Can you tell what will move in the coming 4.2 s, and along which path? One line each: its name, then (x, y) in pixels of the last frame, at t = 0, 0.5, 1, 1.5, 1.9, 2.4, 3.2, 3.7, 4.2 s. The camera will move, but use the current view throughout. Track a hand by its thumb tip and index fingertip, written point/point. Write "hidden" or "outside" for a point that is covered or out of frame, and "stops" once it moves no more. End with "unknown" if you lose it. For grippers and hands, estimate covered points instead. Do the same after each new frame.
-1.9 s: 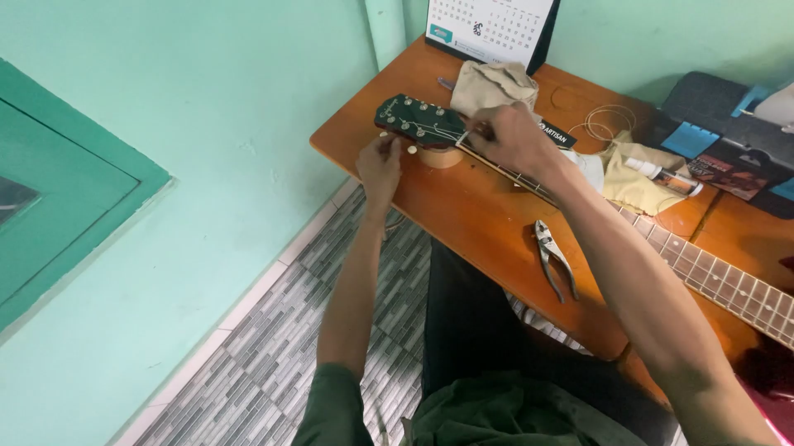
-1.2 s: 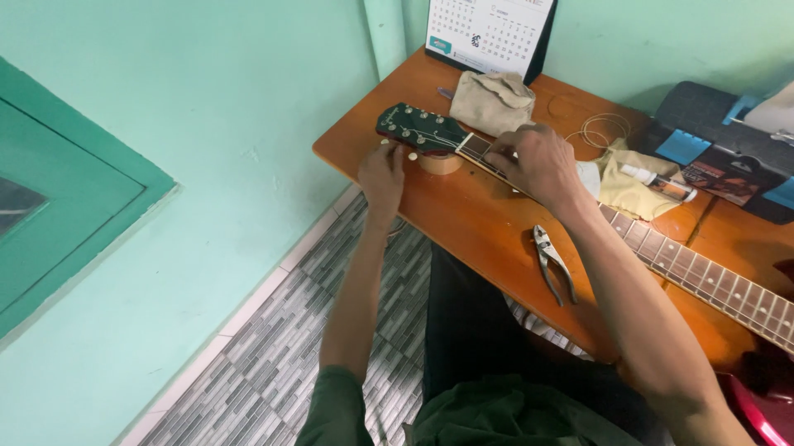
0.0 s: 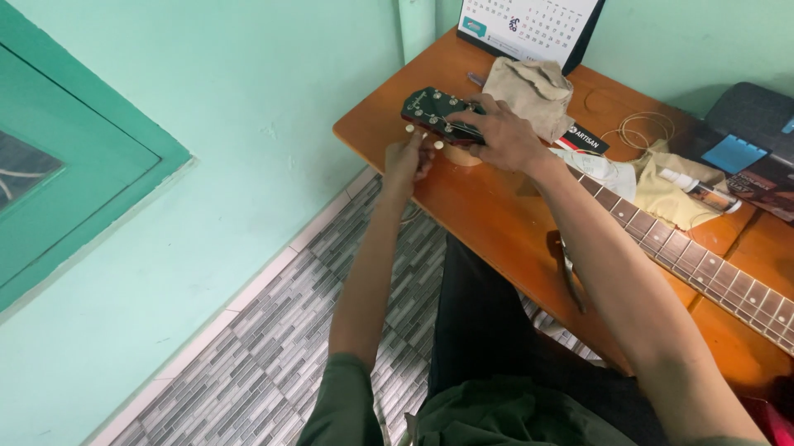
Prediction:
right hand: (473, 148)/(447, 119) (474, 149)/(447, 120) (472, 151)/(448, 119) (471, 151)/(458, 110) (472, 150)/(455, 116) (472, 150)/(455, 116) (468, 164)/(452, 121) (475, 129)/(464, 107) (469, 129)/(463, 114)

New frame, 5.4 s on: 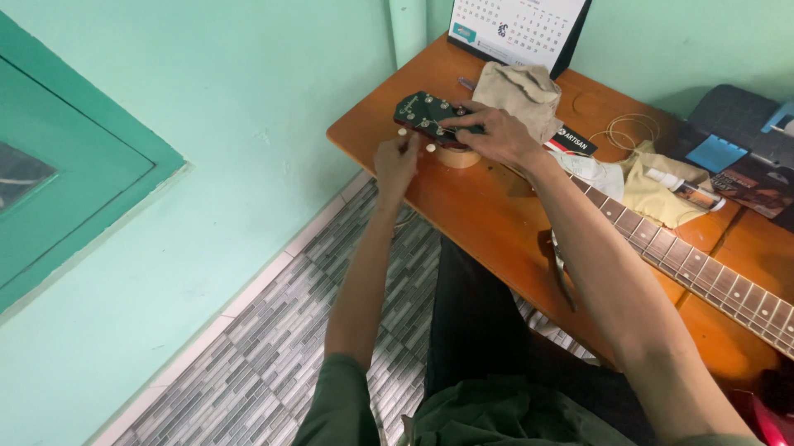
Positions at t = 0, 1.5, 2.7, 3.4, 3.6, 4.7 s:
left hand: (414, 137)/(420, 147) (419, 138)/(417, 136) (773, 380)/(784, 331) (759, 363)/(774, 326) (755, 361)/(774, 326) (403, 145)/(403, 136)
right hand: (459, 132)/(439, 120) (473, 161)/(473, 130) outside outside outside (721, 288)/(758, 269)

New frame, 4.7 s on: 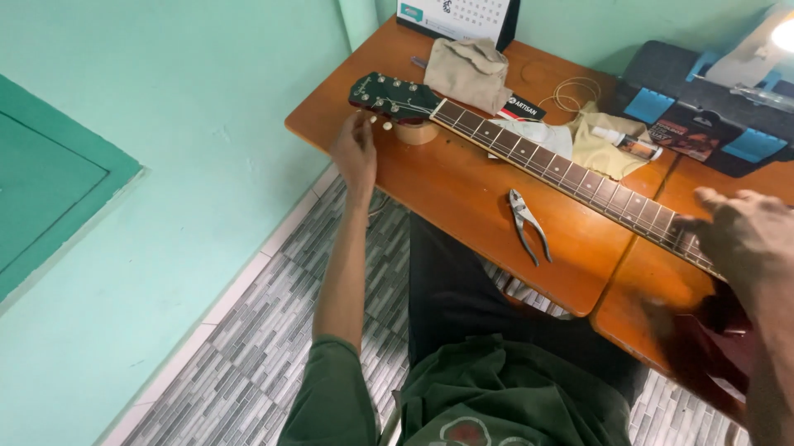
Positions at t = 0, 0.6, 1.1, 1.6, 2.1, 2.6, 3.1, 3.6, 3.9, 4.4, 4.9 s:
left hand: (366, 119)/(365, 111) (381, 119)/(370, 121) (373, 110)/(377, 134) (366, 108)/(366, 123) (376, 117)/(370, 129) (376, 110)/(372, 121) (372, 115)/(369, 120) (377, 110)/(381, 129) (372, 111)/(376, 119) (437, 159)/(445, 179) (443, 165)/(445, 177)
right hand: (674, 222)/(706, 201) (508, 197)/(503, 136) (500, 176)/(493, 122) (521, 176)/(509, 126) (524, 178)/(511, 129) (524, 177)/(512, 129) (525, 177)/(512, 127) (526, 179)/(512, 128) (526, 176)/(513, 128) (635, 236)/(646, 189) outside

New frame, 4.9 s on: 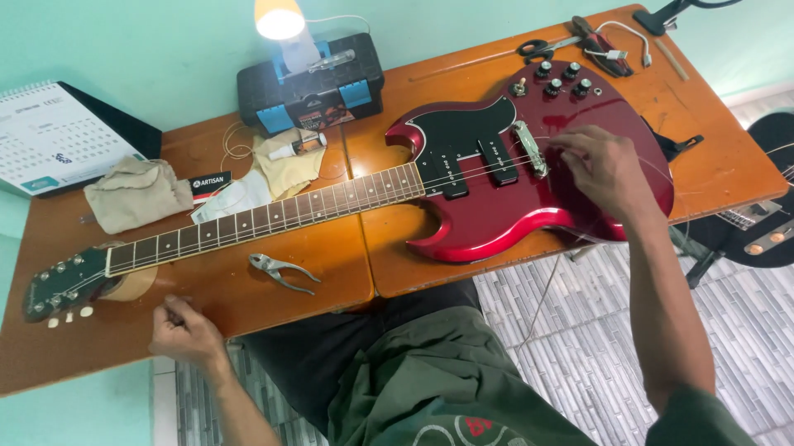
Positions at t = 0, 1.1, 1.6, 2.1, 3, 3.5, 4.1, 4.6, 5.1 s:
loose metal guitar string: (595, 142) (598, 156) (596, 145) (591, 153) (598, 153) (593, 142) (603, 181) (539, 214) (504, 203)
left hand: (167, 297)/(186, 299) (177, 298)/(193, 300) (177, 297)/(192, 299) (182, 293)/(198, 298) (378, 206)/(381, 228) (378, 211)/(377, 233) (397, 214)/(398, 226) (489, 211)/(491, 211) (486, 216)/(501, 219)
right hand: (569, 153)/(551, 143) (545, 156)/(549, 112) (544, 147)/(569, 157) (557, 147)/(547, 141) (540, 148)/(537, 135) (554, 127)/(556, 129) (582, 146)/(570, 168) (497, 246)/(473, 242) (547, 238)/(570, 264)

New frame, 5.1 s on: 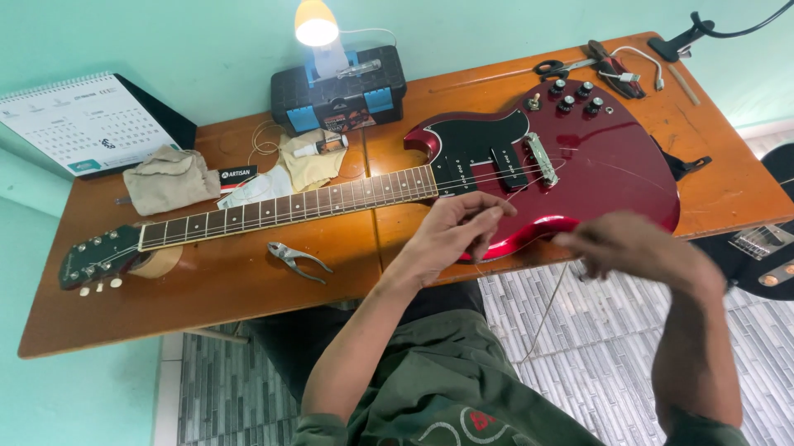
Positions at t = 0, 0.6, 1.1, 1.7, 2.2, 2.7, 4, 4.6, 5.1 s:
loose metal guitar string: (519, 192) (469, 167) (440, 147) (429, 122) (434, 117) (420, 108) (435, 130) (463, 126) (425, 115)
left hand: (500, 214)/(514, 218) (428, 189)/(460, 177) (388, 183)/(419, 165) (369, 174)/(394, 141) (377, 167)/(404, 133) (362, 160)/(384, 123) (372, 177)/(400, 150) (381, 180)/(412, 152) (326, 173)/(357, 149)
right hand: (557, 242)/(578, 270) (508, 243)/(470, 232) (525, 217)/(520, 196) (576, 164)/(560, 117) (536, 185)/(521, 124) (616, 157)/(569, 110) (612, 150)/(612, 98) (553, 147)/(574, 153) (545, 109)/(564, 118)

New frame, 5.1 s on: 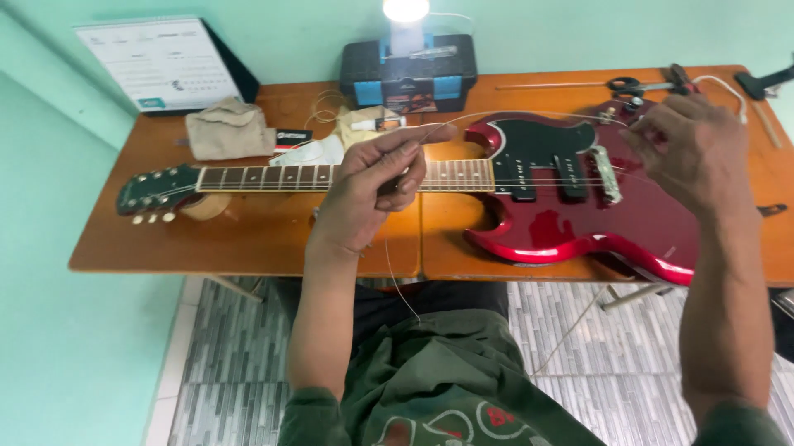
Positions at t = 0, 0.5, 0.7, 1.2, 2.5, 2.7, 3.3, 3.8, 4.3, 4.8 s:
loose metal guitar string: (509, 111) (277, 169) (216, 184) (157, 197) (130, 196) (130, 197) (131, 197) (130, 198) (141, 192) (140, 192)
left hand: (412, 151)/(446, 132) (247, 181)/(256, 186) (186, 204)/(196, 204) (131, 210)/(139, 204) (122, 220)/(111, 208) (123, 219)/(112, 208) (125, 220)/(114, 209) (124, 219)/(114, 208) (120, 225)/(125, 221) (134, 222)/(142, 221)
right hand: (628, 127)/(646, 140) (314, 163)/(317, 166) (246, 176)/(251, 173) (175, 193)/(173, 188) (166, 175)/(140, 185) (169, 177)/(140, 186) (162, 198)/(143, 187) (147, 185)/(141, 190) stops

